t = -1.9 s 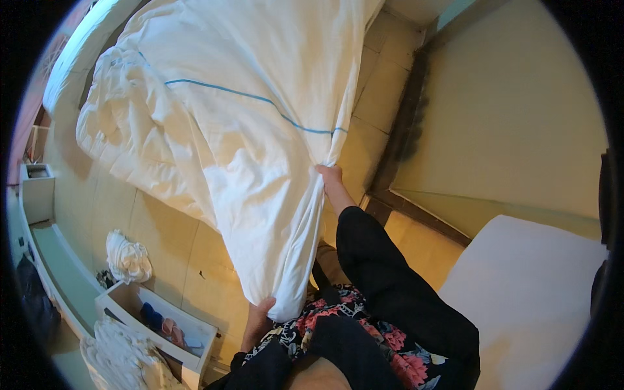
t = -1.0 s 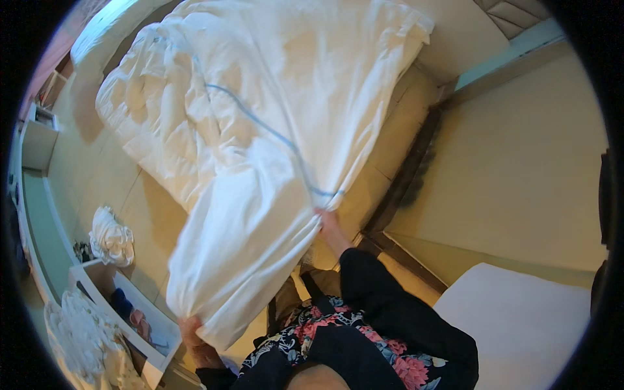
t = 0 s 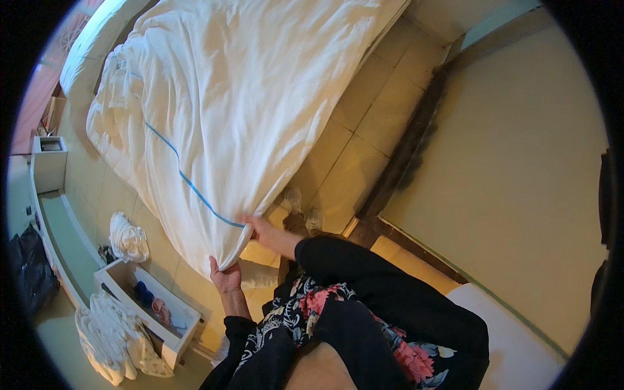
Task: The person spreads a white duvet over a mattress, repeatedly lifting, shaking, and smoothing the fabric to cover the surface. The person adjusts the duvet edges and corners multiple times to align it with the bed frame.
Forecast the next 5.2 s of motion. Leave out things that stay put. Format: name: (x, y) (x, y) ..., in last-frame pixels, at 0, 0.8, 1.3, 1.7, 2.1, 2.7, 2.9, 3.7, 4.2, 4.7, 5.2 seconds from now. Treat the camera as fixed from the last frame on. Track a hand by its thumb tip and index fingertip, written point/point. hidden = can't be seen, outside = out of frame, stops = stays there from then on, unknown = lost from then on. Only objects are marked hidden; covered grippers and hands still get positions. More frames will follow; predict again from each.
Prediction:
white duvet with blue stripe: (229, 112) (249, 67) (285, 28) (275, 26) (292, 11) outside outside outside outside outside outside
left hand: (209, 257)/(216, 246) (210, 250)/(227, 246) (302, 113)/(312, 111) (269, 142)/(277, 137) (254, 170)/(264, 167) (372, 26)/(378, 29) (365, 24)/(369, 26) (382, 18)/(382, 22) (402, 25)/(404, 28) outside outside
right hand: (239, 217)/(237, 216) (312, 131)/(311, 131) (318, 100)/(312, 103) (343, 35)/(329, 44) outside/(363, 2) (396, 23)/(388, 24) (400, 11)/(389, 21) outside outside outside outside

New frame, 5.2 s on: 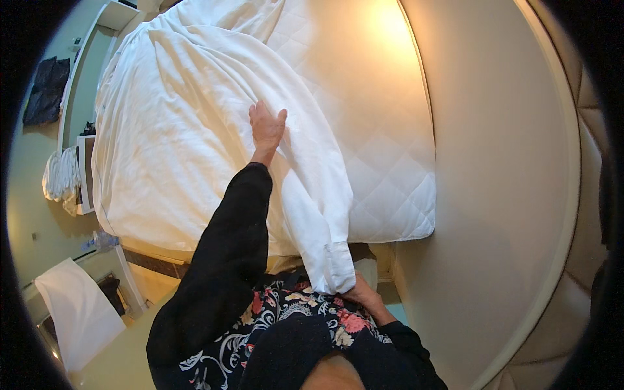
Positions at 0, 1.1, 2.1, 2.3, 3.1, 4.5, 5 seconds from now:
white duvet with blue stripe: (200, 127) (206, 121) (189, 151) (197, 160) (195, 139) (280, 109) (298, 124)
left hand: (282, 113)/(259, 102) (218, 95)/(228, 95) (150, 154)/(166, 144) (140, 160)/(161, 145) (262, 156)/(266, 148) (426, 176)/(427, 184) (335, 165)/(338, 153)
right hand: (332, 290)/(331, 270) (347, 269)/(342, 256) (290, 146)/(293, 143) (242, 168)/(246, 164) (247, 67)/(245, 70) (397, 12)/(403, 8) (394, 186)/(396, 185)

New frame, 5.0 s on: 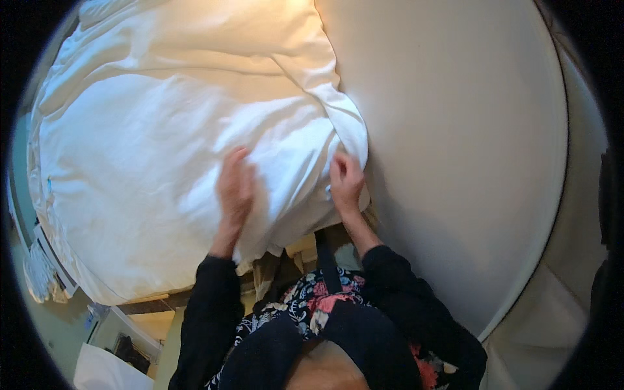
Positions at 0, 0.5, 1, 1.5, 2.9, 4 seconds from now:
white duvet with blue stripe: (185, 136) (185, 160) (203, 177) (201, 180) (140, 216) (160, 177)
left hand: (248, 168)/(246, 152) (187, 216)/(175, 210) (162, 199)/(146, 191) (216, 256)/(235, 249) (113, 270)/(113, 269) (75, 246)/(81, 245)
right hand: (335, 163)/(338, 160) (291, 202)/(304, 196) (375, 262)/(384, 258) (391, 275)/(395, 264) (404, 286)/(412, 282) (386, 278)/(394, 274)

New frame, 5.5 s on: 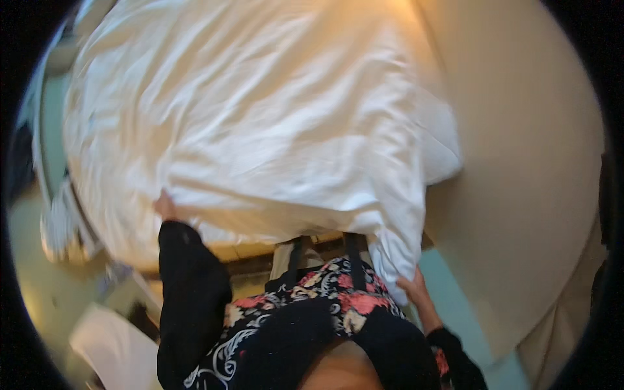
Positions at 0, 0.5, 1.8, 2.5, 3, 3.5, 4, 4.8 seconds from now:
white duvet with blue stripe: (239, 117) (206, 151) (249, 113) (226, 117) (227, 109) (216, 113) (215, 98) (148, 112)
left hand: (163, 190)/(166, 190) (109, 199)/(112, 200) (140, 92)/(136, 94) (175, 105)/(178, 105) (259, 65)/(261, 67) (239, 73)/(237, 74) (282, 76)/(262, 78) (58, 75)/(65, 67)
right hand: (398, 279)/(402, 259) (437, 273)/(440, 267) (369, 285)/(373, 277) (359, 287)/(366, 279) (346, 295)/(358, 288) (348, 296)/(353, 285) (344, 295)/(345, 285) (260, 236)/(254, 222)

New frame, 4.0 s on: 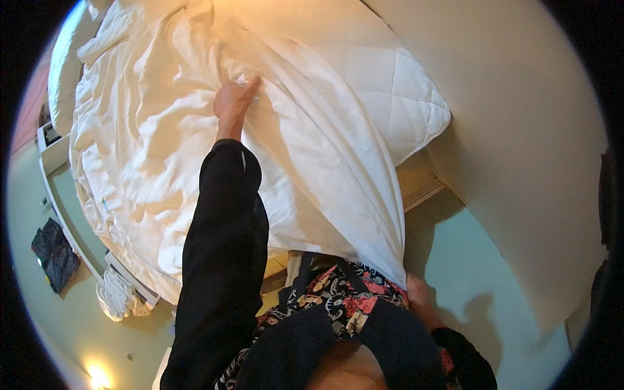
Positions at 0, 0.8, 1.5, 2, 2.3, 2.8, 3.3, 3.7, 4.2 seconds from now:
white duvet with blue stripe: (200, 136) (139, 183) (214, 139) (242, 146) (243, 166) (231, 196) (208, 202) (199, 197) (228, 170)
left hand: (255, 83)/(239, 94) (51, 187)/(53, 177) (138, 2)/outside (297, 212)/(310, 214) (263, 218)/(273, 204) (262, 235)/(271, 220) (212, 272)/(217, 256) (236, 265)/(244, 249) (287, 267)/(294, 258)
right hand: (405, 283)/(404, 271) (298, 252)/(288, 240) (375, 177)/(369, 168) (410, 162)/(411, 159) (467, 160)/(466, 151) (524, 141)/(522, 125) (512, 127)/(510, 117) (504, 91)/(499, 75) (493, 160)/(491, 147)

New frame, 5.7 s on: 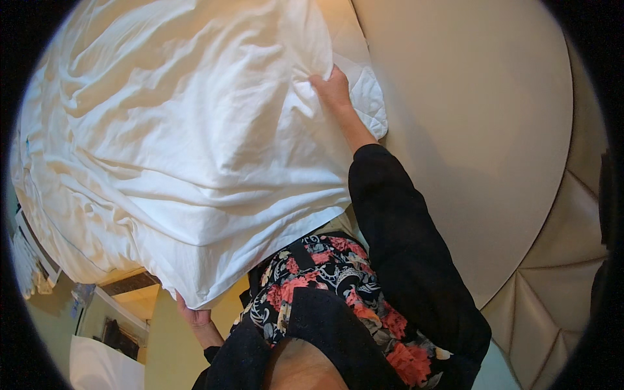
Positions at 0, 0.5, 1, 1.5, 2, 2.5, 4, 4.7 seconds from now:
white duvet with blue stripe: (180, 132) (178, 137) (182, 136) (161, 182) (154, 177) (108, 197) (96, 222) (77, 241)
left hand: (175, 289)/(183, 275) (179, 285)/(183, 274) (188, 278)/(194, 270) (195, 276)/(199, 268) (210, 274)/(210, 266) (187, 270)/(190, 254) (106, 316)/(106, 308) (108, 301)/(108, 292)
right hand: (317, 71)/(325, 67) (349, 90)/(361, 81) (357, 98)/(366, 100) (343, 96)/(352, 90) (280, 111)/(269, 86) (208, 280)/(180, 267) (202, 264)/(201, 258) (91, 288)/(82, 273)

